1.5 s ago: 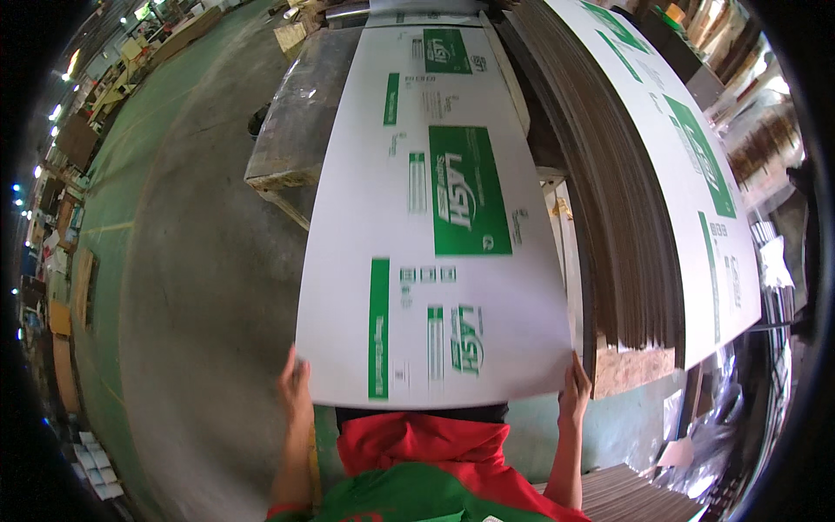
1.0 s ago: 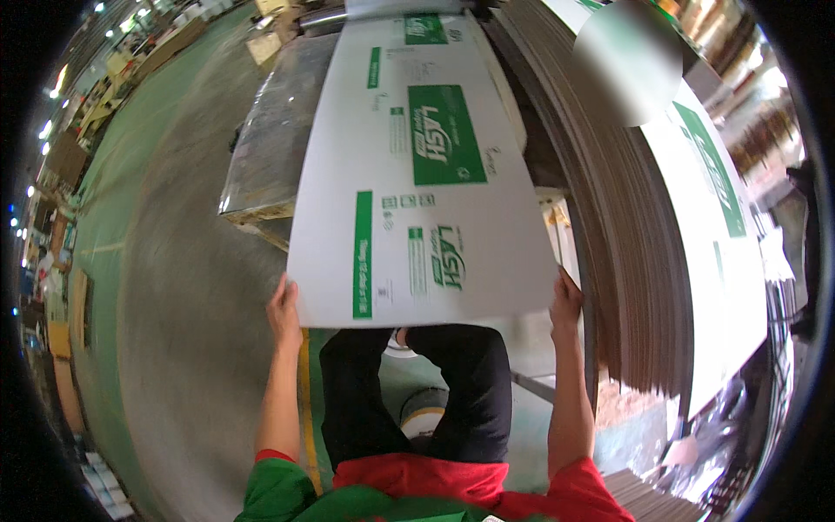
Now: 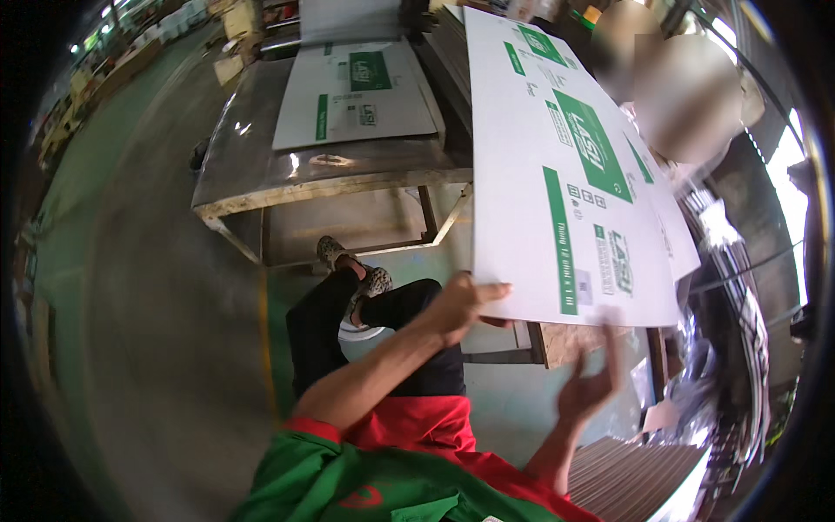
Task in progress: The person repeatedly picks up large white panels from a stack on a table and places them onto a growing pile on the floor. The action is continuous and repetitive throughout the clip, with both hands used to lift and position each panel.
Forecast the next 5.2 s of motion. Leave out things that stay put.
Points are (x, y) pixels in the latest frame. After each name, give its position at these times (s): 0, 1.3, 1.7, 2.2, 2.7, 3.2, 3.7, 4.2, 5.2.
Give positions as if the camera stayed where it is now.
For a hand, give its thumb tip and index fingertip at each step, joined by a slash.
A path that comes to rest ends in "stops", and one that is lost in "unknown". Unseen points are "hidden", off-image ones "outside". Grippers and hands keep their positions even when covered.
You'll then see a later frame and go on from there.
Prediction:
white printed cardboard sheet: (561, 154) (375, 240) (372, 169) (385, 133) (386, 132) (386, 132) (386, 132) (386, 132) hidden
white printed cardboard sheet: (659, 196) (659, 196) (659, 196) (659, 196) (622, 203) (591, 297) (376, 252) (372, 295) (386, 164)
left hand: (506, 285)/(512, 286) (294, 441)/(289, 433) (275, 334)/(276, 344) (273, 263)/(257, 268) (403, 330)/(401, 322) (461, 356)/(463, 357) (268, 380)/(278, 382) (298, 456)/(283, 436) (280, 285)/(266, 277)
right hand: (594, 348)/(612, 328) (538, 383)/(539, 370) (515, 299)/(514, 294) (488, 241)/(500, 223) (607, 317)/(616, 314) (678, 392)/(676, 385) (561, 336)/(562, 323) (541, 393)/(540, 380) (481, 263)/(487, 248)

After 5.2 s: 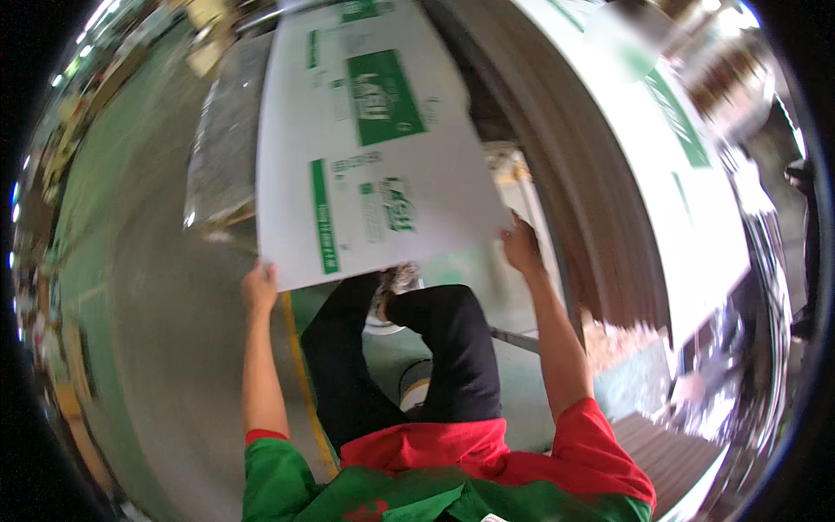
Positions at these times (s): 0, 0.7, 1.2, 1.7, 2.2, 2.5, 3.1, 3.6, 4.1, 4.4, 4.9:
white printed cardboard sheet: (363, 117) (340, 135) (340, 135) (340, 135) (340, 135) (340, 135) hidden hidden hidden hidden hidden
white printed cardboard sheet: (652, 130) (650, 134) (648, 152) (619, 114) (374, 224) (342, 258) (344, 151) (321, 116) stops
white printed cardboard sheet: hidden hidden hidden hidden (579, 99) (579, 99) (579, 99) (537, 112) (618, 98) (425, 133) (344, 207)
left hand: (274, 268)/(260, 259) (491, 349)/(490, 323) (597, 288)/(581, 287) (609, 290)/(580, 274) (250, 479)/(234, 459) (229, 444)/(219, 434) (240, 302)/(244, 301) (413, 258)/(397, 252) (500, 258)/(499, 258) (306, 260)/(308, 258) (286, 317)/(287, 314)
right hand: (504, 230)/(511, 211) (670, 327)/(672, 299) (595, 331)/(610, 312) (710, 258)/(724, 271) (637, 399)/(643, 379) (516, 436)/(523, 408) (510, 280)/(526, 264) (723, 291)/(730, 288) unknown

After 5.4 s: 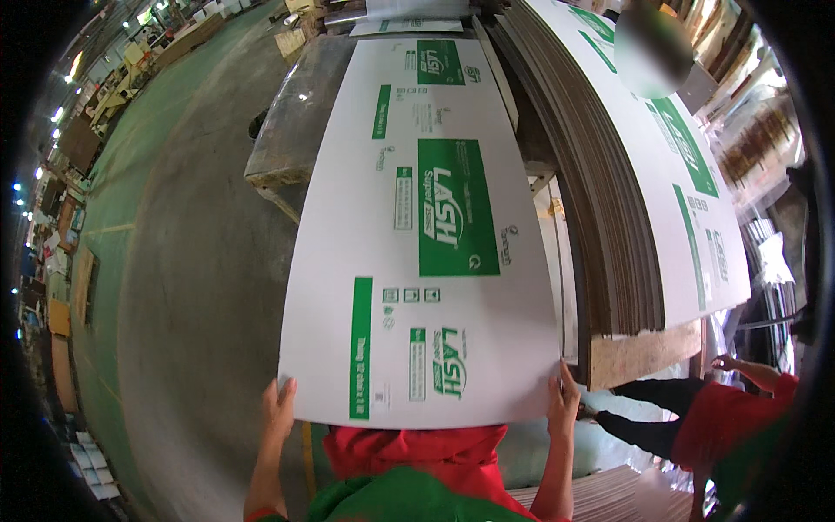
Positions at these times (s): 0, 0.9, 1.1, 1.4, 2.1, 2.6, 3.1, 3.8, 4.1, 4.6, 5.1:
white printed cardboard sheet: (420, 209) (461, 118) (480, 158) (480, 158) (480, 158) (480, 158) (480, 158) hidden hidden hidden hidden
white printed cardboard sheet: (659, 150) (659, 150) (659, 150) (671, 206) (458, 242) (376, 251) (372, 222) (395, 107) (405, 101) (391, 123) (391, 123)
white printed cardboard sheet: hidden hidden hidden hidden (655, 151) (655, 151) (655, 151) (655, 151) (655, 151) (660, 166) (639, 172)
left hand: (295, 361)/(294, 363) (290, 243)/(287, 244) (316, 234)/(308, 221) (457, 290)/(466, 287) (289, 394)/(299, 394) (287, 388)/(294, 383) (278, 379)/(280, 377) (298, 229)/(300, 241) (324, 227)/(306, 216) (499, 367)/(498, 345) (575, 330)/(571, 324)
right hand: (549, 362)/(558, 344) (506, 245)/(526, 218) (588, 314)/(650, 285) (598, 358)/(626, 347) (624, 413)/(627, 399) (533, 399)/(544, 379) (534, 393)/(544, 374) (520, 224)/(523, 218) (512, 282)/(552, 245) (630, 362)/(644, 342) (661, 303)/(662, 278)

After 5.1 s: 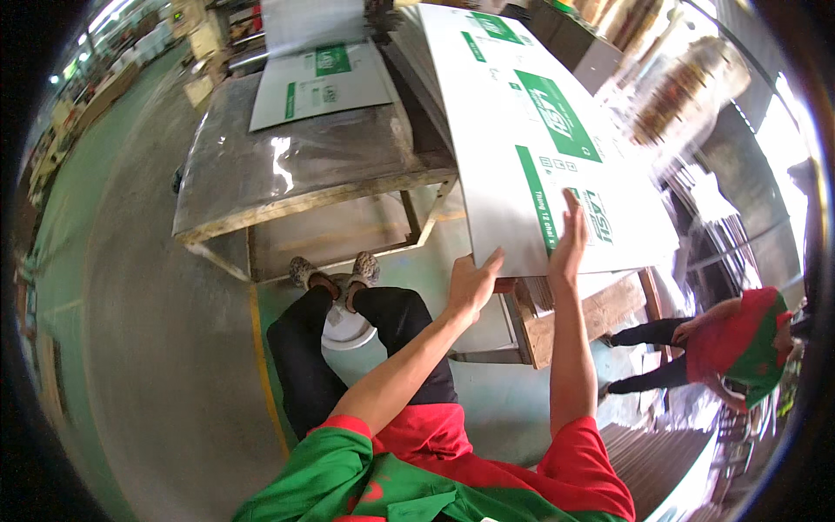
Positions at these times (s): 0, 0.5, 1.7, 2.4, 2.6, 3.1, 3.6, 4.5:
white printed cardboard sheet: (535, 130) (430, 156) (315, 131) (299, 151) (299, 151) (299, 151) (299, 151) hidden
white printed cardboard sheet: hidden (564, 124) (564, 124) (542, 150) (534, 154) (394, 201) (330, 296) (336, 209)
left hand: (508, 250)/(504, 255) (249, 363)/(263, 344) (242, 269)/(235, 265) (486, 305)/(490, 308) (499, 287)/(504, 289) (268, 449)/(274, 430) (290, 457)/(267, 437) (263, 381)/(252, 373)
right hand: (582, 216)/(576, 200) (650, 308)/(651, 290) (453, 231)/(452, 225) (542, 268)/(562, 240) (627, 291)/(636, 278) (599, 353)/(595, 343) (507, 388)/(506, 369) (495, 325)/(494, 313)

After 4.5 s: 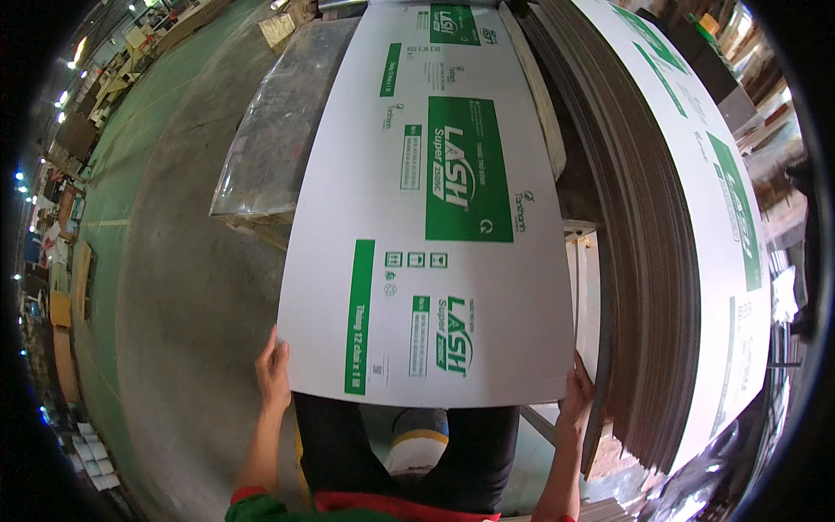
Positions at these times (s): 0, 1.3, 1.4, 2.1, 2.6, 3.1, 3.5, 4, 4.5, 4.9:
white printed cardboard sheet: (431, 176) (180, 419) (180, 419) (180, 419) (180, 419) hidden hidden hidden hidden hidden
white printed cardboard sheet: (705, 196) (711, 286) (702, 277) (379, 347) (394, 390) (430, 125) (449, 95) (256, 498) stops
white printed cardboard sheet: hidden (702, 186) (702, 186) (702, 186) (702, 186) (702, 186) (702, 186) (692, 229) (603, 278) (397, 309)
left hand: (286, 342)/(279, 326) (568, 387)/(567, 381) (540, 379)/(540, 374) (253, 379)/(262, 371) (292, 458)/(293, 447) (288, 305)/(288, 302) (314, 221)/(301, 222) (583, 402)/(585, 398) (350, 463)/(351, 459) (266, 436)/(264, 412)
right hand: (569, 365)/(573, 348) (610, 470)/(652, 443) (628, 480)/(668, 456) (563, 434)/(576, 406) (548, 466)/(555, 452) (565, 321)/(569, 311) (549, 233)/(557, 230) (641, 390)/(667, 358) (656, 480)/(656, 465) (557, 462)/(561, 439)

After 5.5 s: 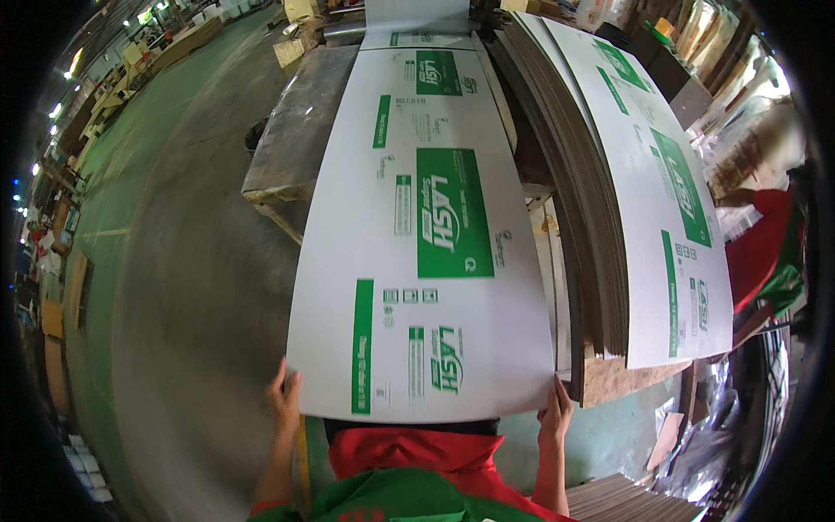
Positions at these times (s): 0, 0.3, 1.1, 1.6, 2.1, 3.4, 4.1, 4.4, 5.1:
white printed cardboard sheet: (420, 215) (419, 224) (443, 300) (443, 300) hidden hidden hidden hidden hidden
white printed cardboard sheet: (656, 189) (656, 189) (687, 407) outside outside (452, 456) (487, 459) stops
white printed cardboard sheet: (676, 315) (676, 315) (676, 315) (676, 315) (676, 315) (676, 315) (676, 315) (672, 331) (650, 392)
left hand: (299, 377)/(287, 363) (311, 367)/(297, 352) (460, 446)/(453, 427) outside/(481, 518) outside (342, 502)/(326, 486) (395, 467)/(382, 446) (528, 502)/(531, 485) outside
right hand: (553, 391)/(552, 378) (547, 367)/(545, 356) (610, 483)/(625, 472) outside (572, 505)/(576, 490) (561, 466)/(563, 453) (588, 475)/(620, 458) (633, 449)/(652, 425) (681, 495)/(691, 491)

